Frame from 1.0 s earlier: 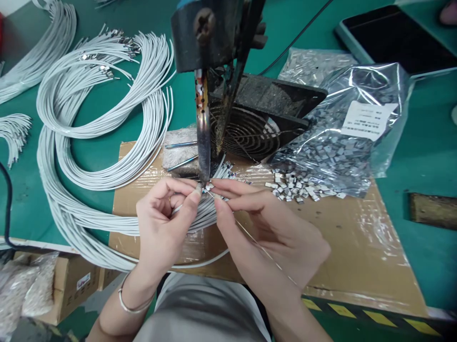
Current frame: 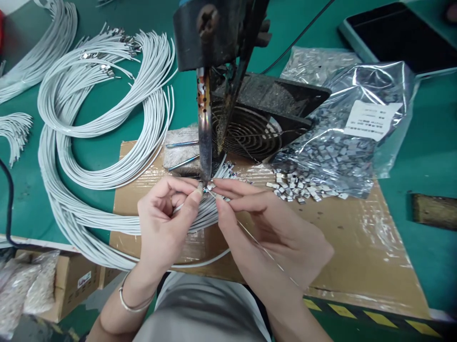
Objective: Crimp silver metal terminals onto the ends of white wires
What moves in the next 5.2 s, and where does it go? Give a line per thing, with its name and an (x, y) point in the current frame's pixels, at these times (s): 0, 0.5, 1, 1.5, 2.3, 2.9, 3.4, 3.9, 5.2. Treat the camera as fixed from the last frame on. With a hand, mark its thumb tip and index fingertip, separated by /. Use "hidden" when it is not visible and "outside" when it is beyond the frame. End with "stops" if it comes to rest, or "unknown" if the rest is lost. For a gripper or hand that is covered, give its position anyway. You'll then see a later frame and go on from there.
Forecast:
thin silver solder wire: (263, 248) (263, 248) (262, 247) (262, 248) (260, 247) (268, 248) (268, 249) (269, 264) (360, 269)
single white wire: (179, 206) (179, 206) (180, 206) (180, 206) (181, 206) (187, 215) (190, 220) (191, 260) (206, 268)
silver metal terminal: (210, 186) (210, 187) (210, 186) (209, 187) (210, 187) (209, 191) (209, 194) (213, 235) (231, 252)
left hand: (200, 188)/(199, 197) (200, 188)/(199, 197) (200, 188)/(200, 197) (200, 187)/(198, 196) (201, 190)/(200, 198) (202, 200)/(202, 208) (203, 206)/(204, 211) (202, 240)/(206, 248) (209, 259)/(217, 268)
right hand: (220, 203)/(218, 211) (219, 205)/(219, 212) (219, 203)/(217, 210) (218, 202)/(217, 210) (219, 204)/(218, 210) (220, 203)/(222, 215) (220, 200)/(223, 214) (217, 219)/(221, 243) (383, 236)/(287, 224)

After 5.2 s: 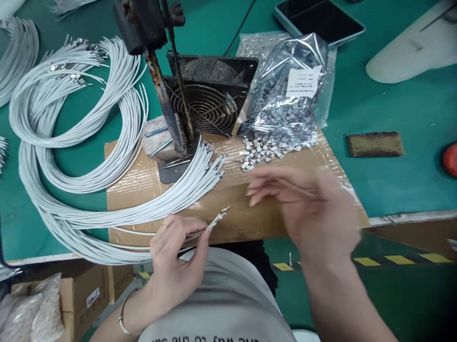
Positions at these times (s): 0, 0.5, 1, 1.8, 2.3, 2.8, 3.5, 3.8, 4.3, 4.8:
brown rectangular sponge: (375, 144) (334, 151) (298, 157) (189, 174) (253, 163) (338, 149) stops
thin silver solder wire: (303, 190) hidden hidden (242, 187) hidden hidden hidden (346, 193) (314, 203) (341, 211)
single white wire: (200, 235) (154, 253) hidden hidden hidden hidden hidden hidden hidden hidden
single white wire: hidden hidden hidden hidden hidden hidden (149, 226) (150, 226) (189, 228) (180, 217)
silver metal terminal: hidden hidden hidden hidden hidden hidden hidden hidden (246, 173) (266, 176)
left hand: (202, 228)/(209, 231) (185, 264)/(194, 261) (166, 205)/(165, 196) (179, 179)/(180, 171) (163, 209)/(154, 198) (159, 218)/(145, 219) (165, 221)/(169, 219) (158, 229)/(166, 236) (203, 222)/(203, 235) (193, 209)/(203, 204)

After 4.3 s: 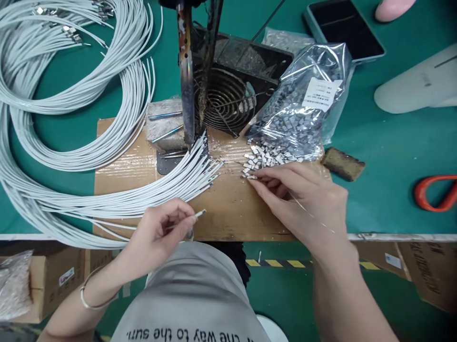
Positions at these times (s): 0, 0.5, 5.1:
thin silver solder wire: (308, 213) (332, 224) hidden
single white wire: (182, 222) (175, 210) hidden
silver metal terminal: (247, 175) (266, 180) hidden
left hand: (198, 218)/(196, 230) (190, 204)/(201, 200) unknown
right hand: (256, 178)/(251, 178) (268, 183)/(265, 182) (248, 175)/(245, 182)

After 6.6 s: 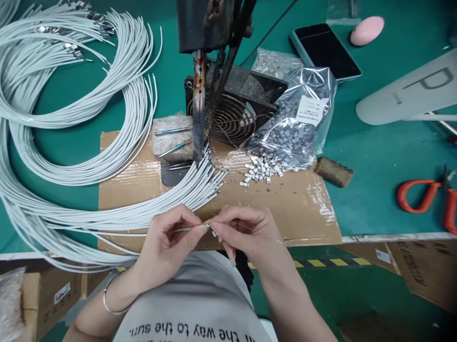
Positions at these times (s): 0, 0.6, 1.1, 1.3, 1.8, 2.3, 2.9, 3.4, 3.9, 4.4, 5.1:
thin silver solder wire: (261, 234) (260, 241) (238, 258) (238, 255) (256, 241) (266, 246) (264, 226) (257, 220) (261, 222) (238, 194) (252, 217)
single white wire: (184, 229) (183, 230) (182, 227) (180, 223) (183, 224) (183, 223) (180, 218) (180, 214) (181, 214) (178, 207) (172, 192)
silver metal terminal: (214, 233) (212, 233) (201, 225) (204, 224) (210, 223) (218, 217) (216, 204) (205, 206) (206, 206) (206, 198) (202, 180)
left hand: (205, 224)/(197, 238) (203, 222)/(195, 236) (200, 215)/(198, 223) (199, 214)/(196, 220) (200, 217)/(200, 220) (201, 218)/(199, 220) (197, 208)/(196, 214) (201, 209)/(198, 213) (198, 208)/(196, 213) (196, 200)/(194, 205) (192, 185)/(188, 188)
right hand: (211, 224)/(209, 229) (210, 225)/(209, 229) (204, 226)/(197, 221) (207, 224)/(195, 217) (212, 217)/(202, 213) (221, 214)/(208, 209) (219, 202)/(216, 204) (210, 202)/(207, 201) (211, 202)/(206, 201) (242, 194)/(227, 176) (212, 190)/(217, 200)

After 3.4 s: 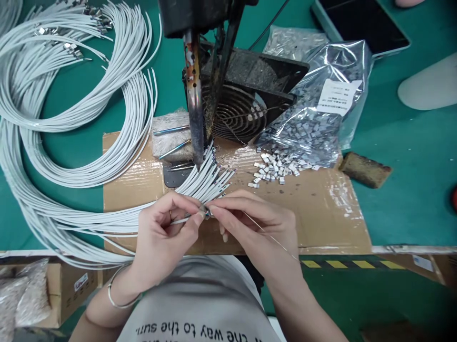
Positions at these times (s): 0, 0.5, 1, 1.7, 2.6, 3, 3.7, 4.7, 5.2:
thin silver solder wire: (266, 232) (270, 235) (244, 199) (260, 229) (259, 210) (259, 210) (260, 211) (255, 211) (256, 213)
single white wire: (181, 220) (181, 220) (179, 212) (171, 197) (171, 184) stops
silver metal terminal: (207, 213) (208, 212) (209, 202) (203, 184) (203, 168) stops
left hand: (203, 215)/(199, 220) (201, 213)/(198, 219) (198, 205)/(195, 210) (193, 189)/(188, 192) (194, 173)/(190, 178) (193, 172)/(190, 177) (193, 173)/(189, 179) stops
right hand: (213, 208)/(208, 208) (213, 208)/(207, 208) (249, 200)/(231, 179) (214, 195)/(219, 207) (215, 179)/(222, 190) (213, 180)/(221, 190) (214, 180)/(221, 191) (211, 178)/(217, 188) (212, 179)/(218, 189)

